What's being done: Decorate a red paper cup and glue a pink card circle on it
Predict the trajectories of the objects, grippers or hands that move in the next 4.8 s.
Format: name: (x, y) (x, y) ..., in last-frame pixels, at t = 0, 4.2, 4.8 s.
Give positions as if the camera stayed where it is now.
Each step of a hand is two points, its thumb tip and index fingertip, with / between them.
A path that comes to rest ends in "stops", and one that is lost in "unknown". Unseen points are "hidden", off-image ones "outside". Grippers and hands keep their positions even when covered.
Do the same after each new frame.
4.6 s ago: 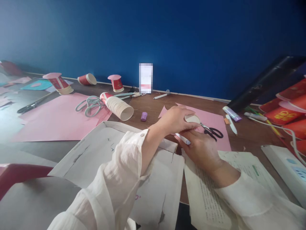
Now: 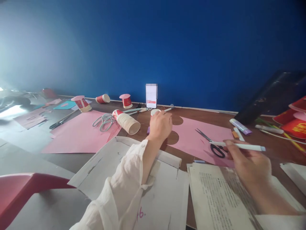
white marker pen: (239, 146) (227, 144) (225, 145)
small blue marker cap: (199, 162) (197, 153) (198, 150)
left hand: (169, 117)/(170, 117) (199, 155)/(197, 152) (199, 152)/(200, 151)
right hand: (227, 141)/(226, 144) (221, 140)/(215, 144) (219, 143)/(212, 144)

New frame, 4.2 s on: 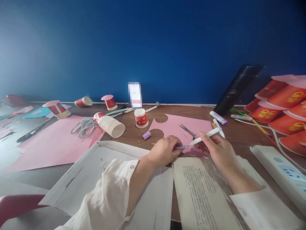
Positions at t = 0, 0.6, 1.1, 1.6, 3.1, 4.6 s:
white marker pen: (206, 136) (204, 137) (201, 140) (199, 139) (224, 138) hidden
small blue marker cap: (181, 148) (181, 145) (179, 143) (178, 145) (216, 144) hidden
black-handled scissors: (191, 133) (191, 133) (191, 133) (191, 133) (191, 133) (210, 118)
left hand: (182, 150)/(180, 148) (182, 147)/(183, 146) (180, 145)/(179, 145) (180, 147)/(178, 146) (156, 136)/(156, 138) (169, 126)/(162, 126)
right hand: (200, 133)/(196, 137) (198, 136)/(194, 137) (194, 139)/(192, 138) unknown

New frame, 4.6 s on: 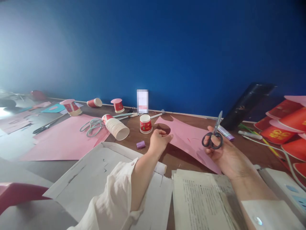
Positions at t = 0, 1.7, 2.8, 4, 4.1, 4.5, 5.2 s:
pink card sheet with circular cutouts: (189, 139) (166, 127) stops
black-handled scissors: (214, 133) (191, 145) (189, 145) (188, 143) stops
left hand: (172, 135)/(165, 134) (164, 126)/(174, 135) (167, 127)/(174, 134) (167, 126)/(172, 127) (166, 126)/(171, 127) (160, 124)/(163, 124) (160, 124)/(162, 122)
right hand: (211, 136)/(209, 129) (186, 146)/(181, 145) (184, 146)/(181, 143) (182, 145)/(181, 143) stops

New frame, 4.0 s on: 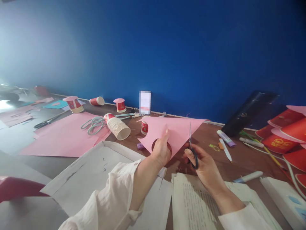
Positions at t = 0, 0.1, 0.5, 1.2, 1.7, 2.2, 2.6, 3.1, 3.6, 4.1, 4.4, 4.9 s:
left hand: (169, 129)/(174, 130) (168, 128)/(173, 130) (162, 127)/(165, 126) (162, 126)/(164, 124) (162, 125)/(164, 123) (161, 125)/(162, 122) (164, 124)/(166, 125) (174, 132)/(171, 132) (173, 132)/(172, 132) (173, 132)/(171, 131) (173, 132)/(171, 131) (175, 135)/(173, 134)

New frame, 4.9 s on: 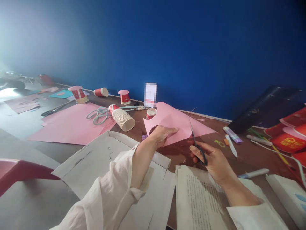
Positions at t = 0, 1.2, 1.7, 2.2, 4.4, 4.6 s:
pink card sheet with circular cutouts: (176, 123) (182, 124) (182, 125) (182, 127) hidden (178, 128)
black-handled scissors: (196, 143) (196, 144) (194, 145) (195, 147) (194, 149) (194, 150)
right hand: (190, 146)/(187, 142) (190, 147)/(187, 143) (189, 147)/(185, 144) (189, 149)/(185, 142) (188, 152)/(188, 154) (188, 152)/(189, 152)

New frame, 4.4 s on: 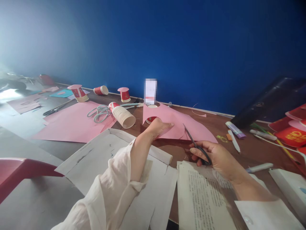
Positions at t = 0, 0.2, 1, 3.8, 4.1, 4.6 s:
pink card sheet with circular cutouts: hidden (179, 124) (181, 126) hidden (182, 129) (183, 129)
right hand: (189, 147)/(190, 149) (190, 147)/(191, 147) (191, 146)/(185, 142) (194, 149)/(188, 148) stops

